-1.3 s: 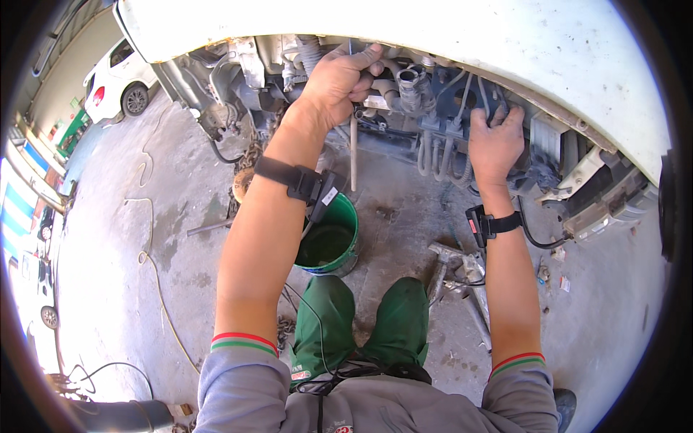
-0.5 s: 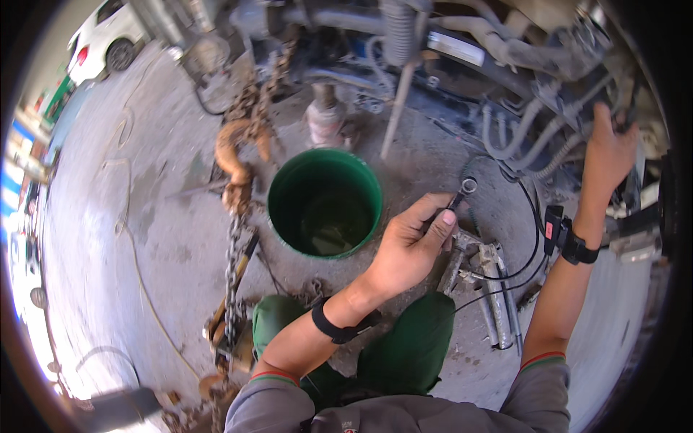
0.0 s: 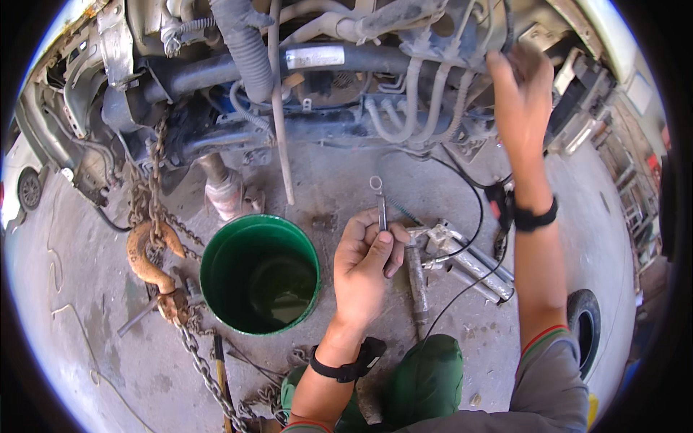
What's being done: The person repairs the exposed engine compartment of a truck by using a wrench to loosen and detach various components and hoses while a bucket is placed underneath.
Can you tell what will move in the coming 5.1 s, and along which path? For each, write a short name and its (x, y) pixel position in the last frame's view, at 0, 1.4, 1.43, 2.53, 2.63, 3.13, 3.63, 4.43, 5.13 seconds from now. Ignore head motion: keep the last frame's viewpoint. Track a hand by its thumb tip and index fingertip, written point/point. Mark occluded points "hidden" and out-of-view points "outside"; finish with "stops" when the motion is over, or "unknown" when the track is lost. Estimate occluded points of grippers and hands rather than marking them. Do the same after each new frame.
small metal ring wrench: (382, 214) (342, 267) stops
left hand: (384, 234)/(386, 219) (336, 244)/(343, 246) stops
right hand: (494, 75)/(515, 70) outside outside outside outside outside outside outside outside

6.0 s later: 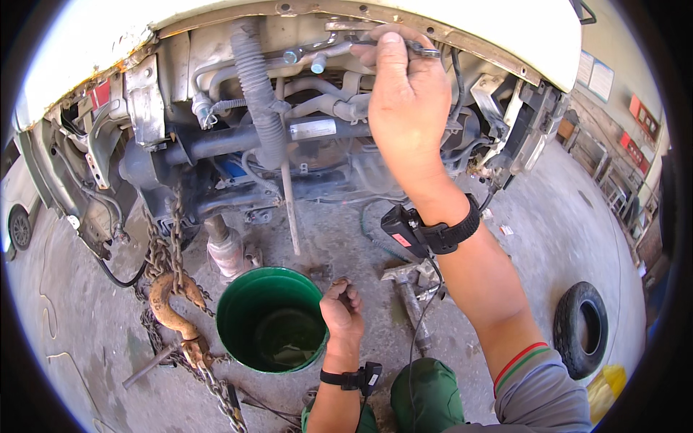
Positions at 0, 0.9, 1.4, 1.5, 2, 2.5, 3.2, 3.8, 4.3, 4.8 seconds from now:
small metal ring wrench: (345, 300) (342, 301) (343, 300) (342, 300) (337, 304) (342, 304) (364, 289) (296, 52) (308, 39) hidden
dark steel combination wrench: (394, 43) (406, 49) (400, 43) (405, 44) (408, 48) (309, 40) (260, 34) (498, 98) (465, 76) (456, 75)
left hand: (342, 283)/(345, 282) (338, 284)/(342, 283) (339, 284)/(342, 284) (338, 284)/(341, 284) (334, 286)/(337, 286) (337, 285)/(341, 284) (360, 269)/(362, 269) (317, 68)/(302, 70) (332, 49)/(313, 48) (336, 36)/(337, 39)
right hand: (390, 37)/(371, 50) (402, 40)/(386, 41) (396, 37)/(382, 35) (406, 38)/(386, 36) (411, 40)/(391, 39) (281, 72)/(287, 63) (253, 62)/(251, 55) (483, 78)/(474, 81) (454, 69)/(446, 80) (447, 65)/(437, 84)

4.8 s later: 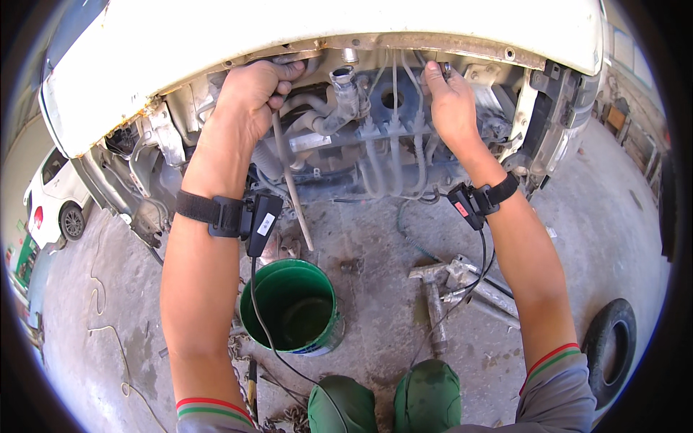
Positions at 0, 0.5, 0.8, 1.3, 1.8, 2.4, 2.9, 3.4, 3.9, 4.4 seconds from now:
left hand: (300, 61)/(303, 63) (298, 62)/(303, 66) (294, 62)/(302, 61) (291, 62)/(297, 61) (291, 63)/(295, 63) (305, 69)/(312, 61) (304, 64)/(292, 54) (296, 68)/(279, 66) (302, 70)/(292, 73) (294, 85)/(283, 56)

